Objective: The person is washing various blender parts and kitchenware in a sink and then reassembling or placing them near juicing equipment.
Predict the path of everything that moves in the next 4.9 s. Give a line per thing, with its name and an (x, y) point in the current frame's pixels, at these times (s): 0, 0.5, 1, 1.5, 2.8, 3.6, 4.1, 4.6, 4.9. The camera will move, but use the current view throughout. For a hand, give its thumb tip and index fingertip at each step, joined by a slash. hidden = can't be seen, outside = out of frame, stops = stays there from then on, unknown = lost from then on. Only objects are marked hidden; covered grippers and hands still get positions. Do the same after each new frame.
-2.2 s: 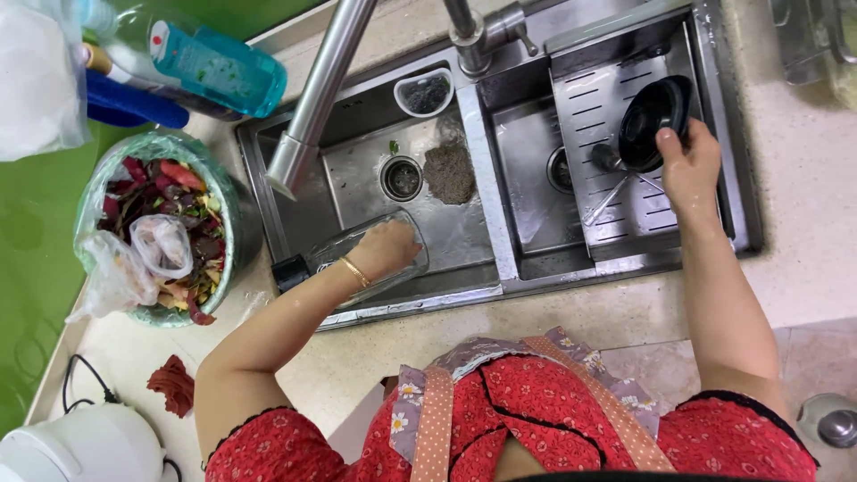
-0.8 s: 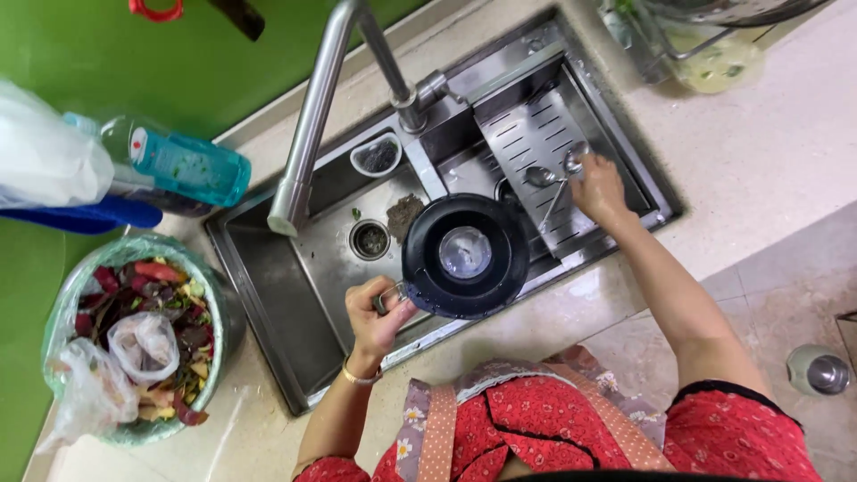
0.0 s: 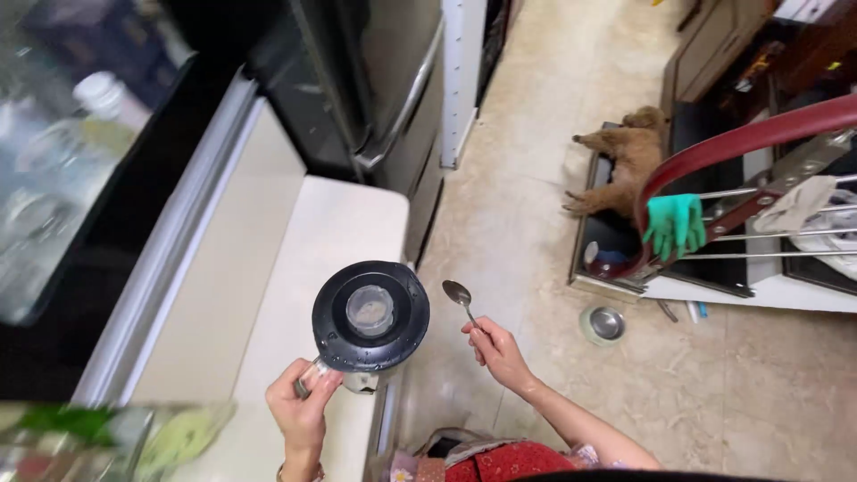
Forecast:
clear blender jar: (362, 345) (522, 86) outside outside outside outside outside outside outside
black blender lid: (371, 315) (538, 61) outside outside outside outside outside outside outside
metal spoon: (465, 305) (574, 118) outside outside outside outside outside outside outside
left hand: (335, 369)/(318, 390) (509, 80)/(488, 86) outside outside outside outside outside outside outside
right hand: (474, 331)/(464, 334) (545, 112)/(527, 112) outside outside outside outside outside outside outside

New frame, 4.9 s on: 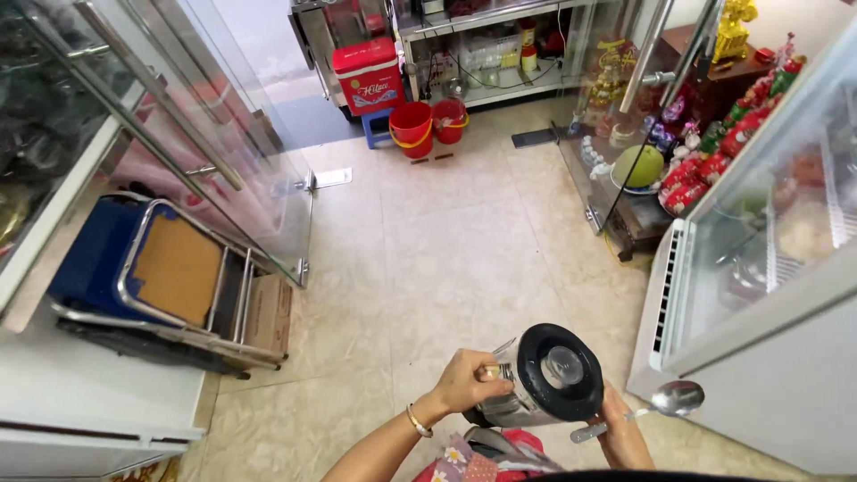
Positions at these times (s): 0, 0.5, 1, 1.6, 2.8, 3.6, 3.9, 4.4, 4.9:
clear blender jar: (525, 386) (467, 171) (479, 70) (431, 6) outside outside outside outside outside
black blender lid: (560, 371) (481, 133) (488, 32) outside outside outside outside outside outside
metal spoon: (643, 411) (530, 153) (529, 45) (467, 2) hidden hidden hidden hidden hidden
dark maroon cloth: hidden (470, 7) (470, 7) (470, 7) (470, 7) (473, 17) outside stops
left hand: (510, 387)/(477, 384) (454, 137)/(437, 141) (466, 35)/(460, 41) outside outside outside outside outside outside
right hand: (605, 382)/(586, 369) (511, 158)/(500, 171) (514, 43)/(507, 54) (468, 5)/(469, 9) (456, 17)/(452, 7) (470, 1)/(467, 6) outside outside outside

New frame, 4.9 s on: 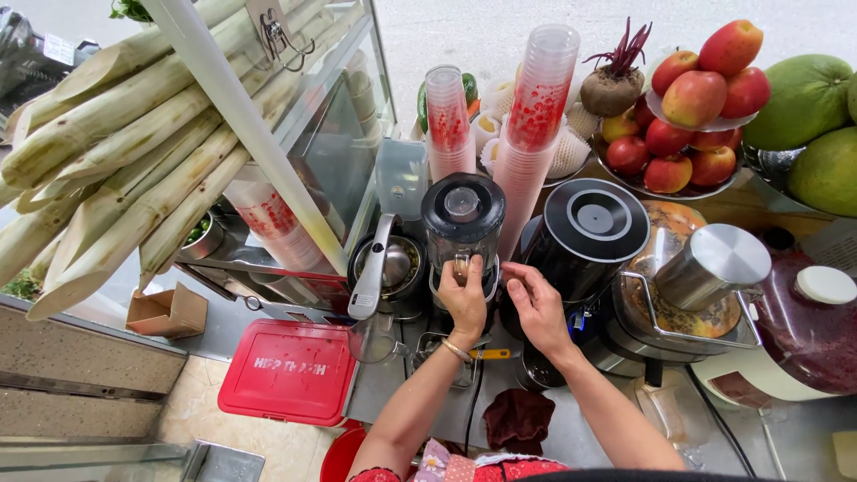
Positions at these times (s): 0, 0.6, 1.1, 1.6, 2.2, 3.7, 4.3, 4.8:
dark maroon cloth: (518, 419) (518, 419) (518, 419) (518, 419) (520, 411) (500, 412) stops
small clear measuring cup: (375, 339) (375, 339) (375, 339) (375, 339) (375, 339) (378, 341) (384, 338) (393, 337)
left hand: (476, 257)/(470, 275) (478, 312)/(450, 281) (482, 302)/(427, 272) (482, 298)/(429, 270) (398, 395)/(380, 366) (379, 354)/(364, 338) (369, 347)/(354, 330) (375, 287)/(355, 276)
right hand: (510, 282)/(505, 267) (493, 268)/(497, 250) (490, 266)/(499, 264) (481, 273)/(492, 272) (500, 446)/(500, 407) (426, 354)/(419, 339) (387, 324)/(378, 292) (388, 303)/(380, 288)

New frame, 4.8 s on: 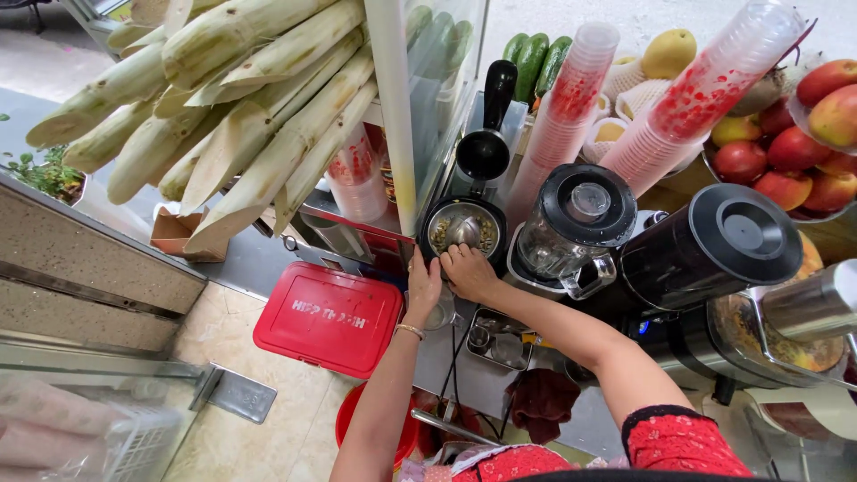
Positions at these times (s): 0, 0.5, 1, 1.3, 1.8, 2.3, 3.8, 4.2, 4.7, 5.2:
small clear measuring cup: (438, 311) (442, 306) (440, 315) (441, 316) (442, 317) (434, 311) outside outside outside hidden
metal juicer cone: (465, 233) (467, 229) (465, 236) (468, 236) (468, 238) (458, 229) outside outside outside hidden
metal juicer strainer basket: (463, 233) (467, 228) (465, 236) (468, 236) (466, 238) (458, 229) outside outside outside hidden
steel juicer bowl with spout: (463, 240) (467, 235) (465, 243) (467, 243) (466, 244) (458, 237) outside outside outside hidden
left hand: (435, 259)/(414, 243) (434, 259)/(418, 242) (446, 284)/(414, 251) (436, 274)/(420, 253) (429, 268)/(418, 254) (435, 287)/(425, 284) outside outside outside unknown
right hand: (452, 280)/(449, 263) (454, 277)/(449, 259) (452, 287)/(448, 268) (452, 285)/(449, 268) (452, 285)/(449, 269) (443, 285)/(438, 260) outside outside outside unknown

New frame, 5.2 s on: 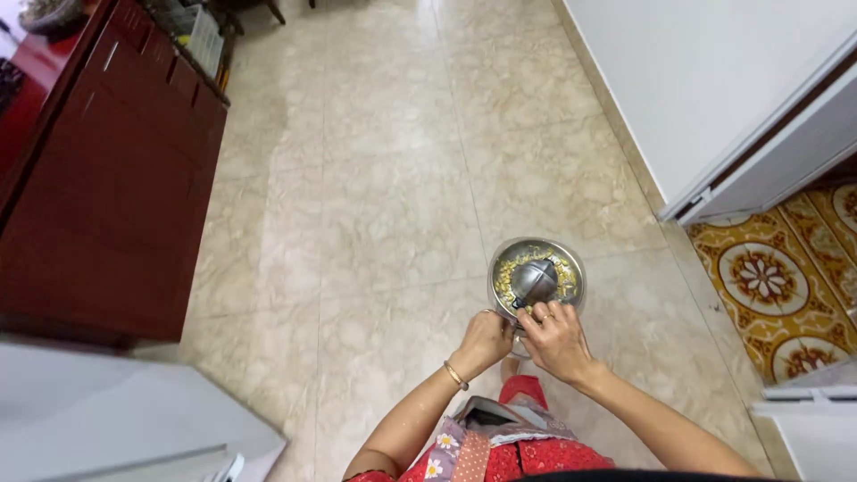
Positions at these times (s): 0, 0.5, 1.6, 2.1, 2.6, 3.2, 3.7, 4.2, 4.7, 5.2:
small clear measuring cup: (520, 343) (454, 116) outside outside outside outside outside outside outside outside
metal juicer cone: (536, 280) (450, 40) outside outside outside outside outside outside outside outside
metal juicer strainer basket: (537, 280) (449, 37) outside outside outside outside outside outside outside outside
steel juicer bowl with spout: (536, 287) (449, 33) outside outside outside outside outside outside outside outside
left hand: (508, 326)/(502, 331) (443, 100)/(441, 104) outside outside outside outside outside outside outside outside
right hand: (525, 338)/(519, 312) (452, 73)/(445, 55) outside outside outside outside outside outside outside outside

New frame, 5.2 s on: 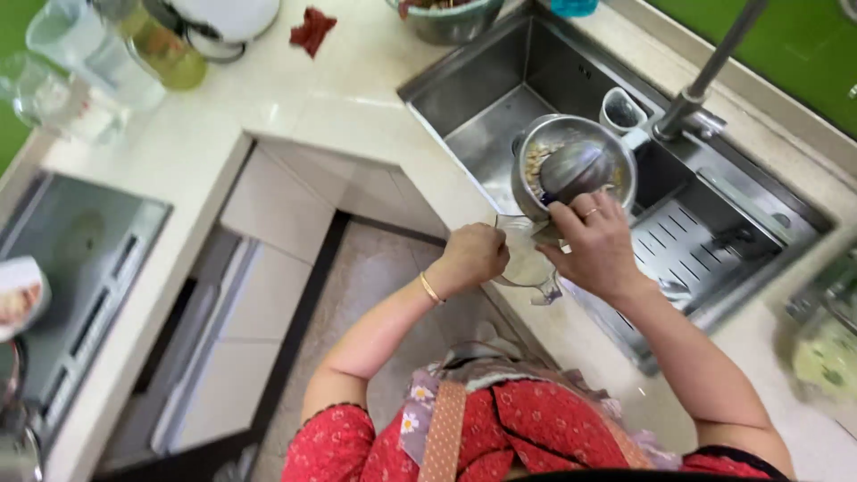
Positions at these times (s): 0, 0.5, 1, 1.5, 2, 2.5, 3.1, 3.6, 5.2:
small clear measuring cup: (524, 254) (493, 100) (510, 108) (504, 96) stops
metal juicer cone: (576, 169) (546, 127) (526, 161) (519, 147) (568, 162) (559, 177) stops
metal juicer strainer basket: (576, 166) (546, 125) (528, 156) (519, 145) (516, 180) (518, 171) (501, 6) outside outside
steel juicer bowl with spout: (570, 177) (538, 110) (524, 143) (519, 126) (515, 166) (507, 159) stops
left hand: (503, 251)/(494, 255) (480, 96)/(475, 99) (499, 107)/(495, 111) (496, 139)/(496, 135) (501, 172)/(495, 169) (498, 162)/(496, 165) outside/(495, 8) outside outside
right hand: (539, 249)/(546, 217) (516, 158)/(529, 133) (496, 181)/(505, 167) (506, 149)/(526, 137) (555, 159)/(581, 153) (531, 185)/(539, 189) outside outside outside

